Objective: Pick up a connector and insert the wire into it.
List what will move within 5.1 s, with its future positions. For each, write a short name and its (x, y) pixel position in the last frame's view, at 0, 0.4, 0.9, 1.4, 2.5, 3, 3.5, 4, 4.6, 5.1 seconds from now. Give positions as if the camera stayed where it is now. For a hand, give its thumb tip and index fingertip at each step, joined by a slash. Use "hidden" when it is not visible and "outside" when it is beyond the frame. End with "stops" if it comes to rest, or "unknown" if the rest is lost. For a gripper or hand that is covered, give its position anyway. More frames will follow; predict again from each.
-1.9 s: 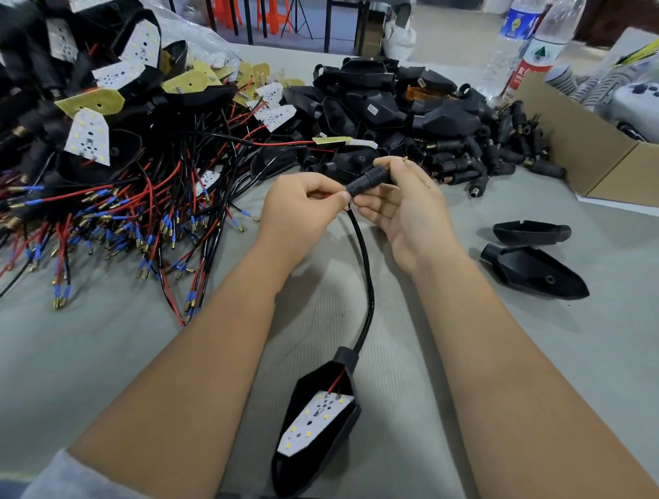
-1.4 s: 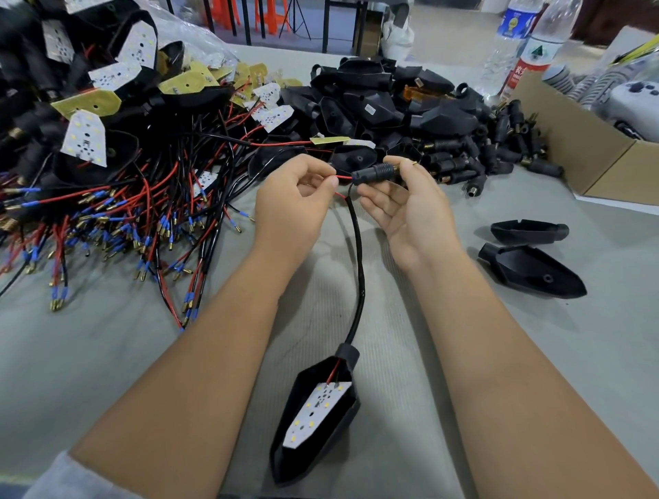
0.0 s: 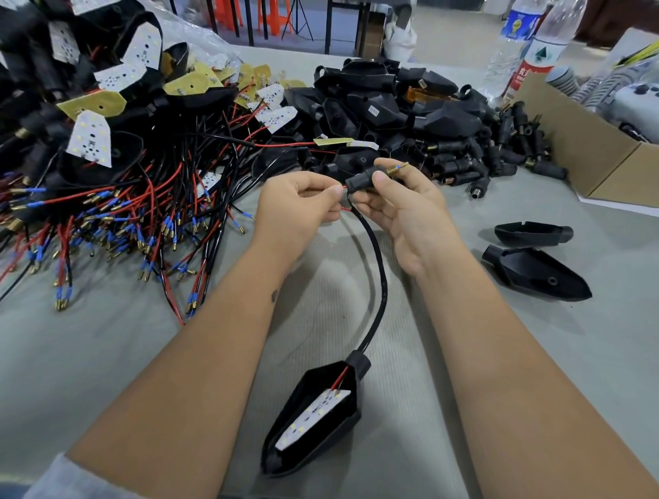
LED panel with red and black wires: (313, 418) (322, 418) (320, 421) (324, 424) (317, 427) (315, 431) (311, 441) (315, 433) (318, 425) (317, 434)
left hand: (336, 191)/(341, 191) (338, 191)/(343, 190) (335, 187)/(342, 193) (335, 188)/(342, 188) (341, 188)/(345, 189) (336, 186)/(343, 191) (340, 189)/(351, 190) (338, 188)/(344, 194) (359, 198)/(353, 196) (352, 198)/(355, 197)

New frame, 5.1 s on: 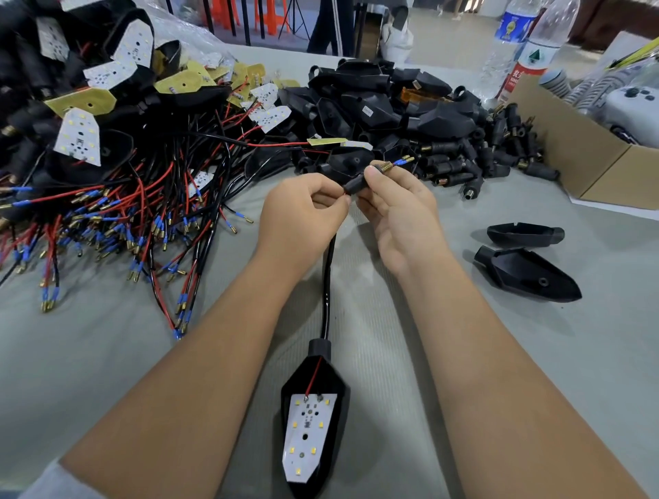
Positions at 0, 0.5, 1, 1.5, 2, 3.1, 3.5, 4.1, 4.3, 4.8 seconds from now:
black cylindrical connector: (357, 183) (367, 186) (372, 192) (370, 190) (368, 194) (382, 185) (374, 185) (387, 182) (370, 190) (390, 182)
black mirror housing: (314, 422) (314, 420) (314, 420) (312, 418) (311, 402) (298, 360) (299, 358) (300, 345) (300, 343) (302, 320)
LED panel with red and black wires: (308, 435) (308, 431) (310, 428) (308, 425) (308, 405) (289, 353) (290, 350) (294, 335) (293, 333) (297, 310)
left hand: (345, 198)/(347, 197) (359, 203)/(356, 212) (367, 211)/(355, 214) (365, 205)/(354, 207) (361, 209)/(348, 212) (349, 192)/(356, 198) (351, 195)/(352, 196) (340, 199)/(353, 215) (345, 195)/(355, 209) (348, 201)/(359, 216)
right hand: (362, 175)/(365, 168) (373, 168)/(376, 174) (378, 165)/(383, 186) (372, 162)/(371, 183) (368, 167)/(372, 190) (390, 161)/(385, 181) (378, 162)/(375, 180) (393, 156)/(385, 174) (371, 164)/(369, 183) (396, 159)/(385, 175)

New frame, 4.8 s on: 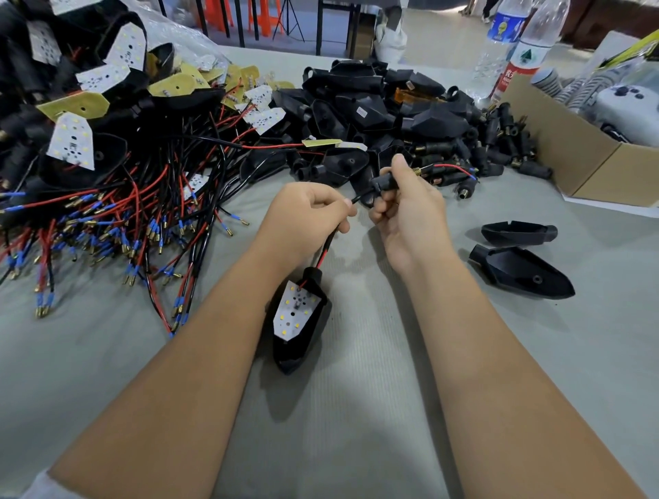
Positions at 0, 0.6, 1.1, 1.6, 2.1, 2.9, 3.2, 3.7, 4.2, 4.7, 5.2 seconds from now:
black cylindrical connector: (385, 182) (383, 184) (363, 192) (361, 192) (356, 208) (310, 170) (283, 159) (281, 152) stops
black mirror housing: (300, 321) (309, 297) (310, 296) (308, 297) (306, 293) (311, 246) (313, 226) (337, 196) (342, 182) stops
LED panel with red and black wires: (295, 311) (302, 290) (304, 290) (294, 299) (296, 281) (304, 235) (299, 219) (324, 197) (331, 184) stops
left hand: (344, 201)/(355, 216) (351, 205)/(358, 223) (349, 205)/(354, 220) (346, 183)/(354, 201) (355, 210)/(349, 220) (303, 172)/(304, 176) (278, 165)/(282, 167) (312, 176)/(308, 162) (321, 178)/(305, 160) (318, 178)/(310, 166) (304, 172)/(307, 167)
right hand: (391, 159)/(380, 176) (387, 160)/(379, 178) (363, 163)/(360, 186) (383, 164)/(369, 178) (405, 164)/(389, 179) (326, 181)/(324, 190) (283, 238)/(295, 191) (317, 221)/(334, 177) (340, 177)/(353, 192) (345, 178)/(351, 194) (352, 181)/(354, 194)

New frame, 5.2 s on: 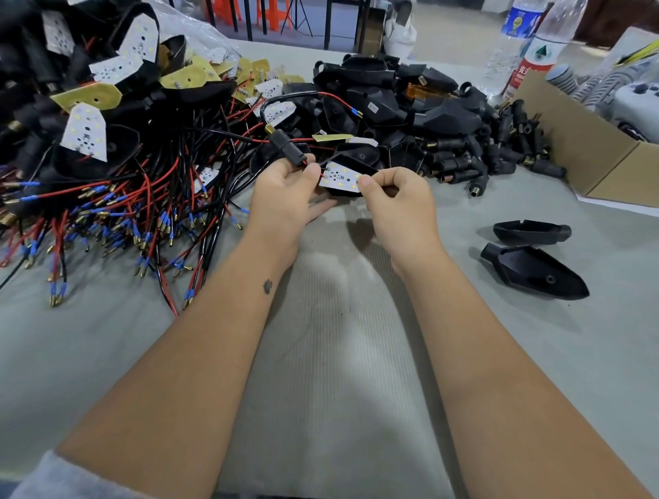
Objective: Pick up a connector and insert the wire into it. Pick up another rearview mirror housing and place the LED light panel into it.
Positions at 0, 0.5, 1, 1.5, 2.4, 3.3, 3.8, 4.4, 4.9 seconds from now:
black cylindrical connector: (286, 146) (284, 147) (286, 148) (291, 146) (374, 188) (301, 32) (1, 133) outside outside
black mirror housing: (348, 175) (346, 177) (351, 179) (357, 178) (442, 165) (402, 29) (136, 105) outside outside
LED panel with red and black wires: (342, 178) (343, 178) (347, 180) (353, 178) (436, 166) (396, 29) (129, 101) outside outside
left hand: (313, 167)/(317, 162) (308, 164)/(315, 163) (328, 182)/(312, 160) (335, 175)/(322, 162) (345, 194)/(343, 194) (265, 18)/(261, 27) outside outside (140, 88)/(150, 71)
right hand: (362, 177)/(364, 190) (364, 180)/(368, 190) (364, 184)/(381, 185) (355, 182)/(365, 172) (445, 152)/(428, 157) (416, 26)/(368, 35) (138, 86)/(145, 109) (159, 47)/(139, 55) (286, 156)/(271, 159)

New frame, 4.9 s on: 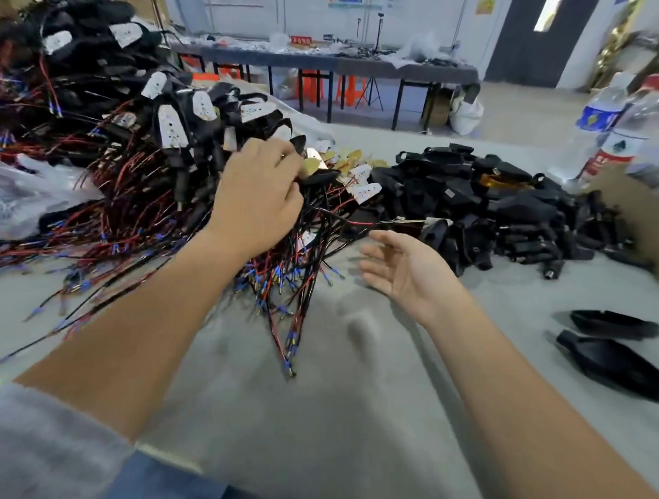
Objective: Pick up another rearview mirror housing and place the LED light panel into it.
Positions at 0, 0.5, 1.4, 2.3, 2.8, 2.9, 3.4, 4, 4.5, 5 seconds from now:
yellow-backed LED panel with wires: (410, 221) (407, 222) (462, 228) (518, 225) (521, 241) (528, 244) (540, 264) (581, 326) (566, 314) outside
left hand: (288, 184)/(295, 172) (360, 230)/(350, 223) (397, 234)/(401, 240) (388, 246)/(389, 247) (364, 241)/(365, 227) (361, 228)/(348, 225) (363, 206)/(359, 215) (371, 243)/(376, 229) (282, 204)/(300, 199) (415, 254)/(415, 258)
right hand: (380, 234)/(367, 235) (383, 260)/(371, 259) (421, 233)/(407, 230) (434, 216)/(406, 226) (467, 231)/(443, 245) (473, 231)/(448, 245) (423, 233)/(412, 228) (432, 233)/(411, 241) (396, 247)/(383, 256) (535, 254)/(509, 261)

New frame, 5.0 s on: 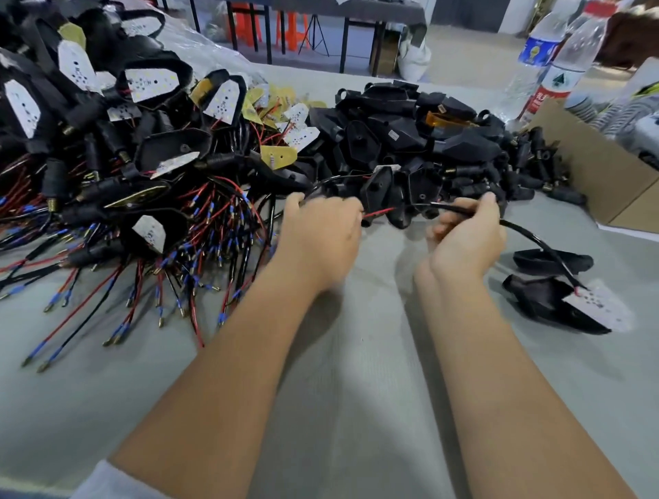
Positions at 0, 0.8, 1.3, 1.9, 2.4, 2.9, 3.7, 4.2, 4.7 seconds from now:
yellow-backed LED panel with wires: (599, 306) (611, 320) (651, 335) (629, 322) (611, 315) (568, 291) (549, 270) (553, 264) (569, 252)
black mirror housing: (377, 191) (371, 200) (376, 201) (378, 199) (382, 201) (376, 199) (384, 213) (388, 205) (391, 200)
empty black mirror housing: (556, 303) (572, 311) (615, 329) (616, 326) (611, 327) (571, 301) (552, 288) (538, 281) (538, 282)
left hand: (354, 205)/(356, 211) (364, 208)/(357, 207) (357, 222)/(354, 198) (361, 211)/(356, 186) (360, 202)/(360, 184) (337, 204)/(337, 195) (349, 216)/(342, 233) (346, 211)/(347, 212) (356, 214)/(371, 201)
right hand: (479, 196)/(454, 205) (382, 199)/(376, 204) (401, 203)/(398, 202) (379, 197)/(378, 199) (396, 186)/(381, 212) (421, 186)/(404, 192) (400, 186)/(386, 204) (415, 183)/(401, 199) (404, 180)/(395, 206)

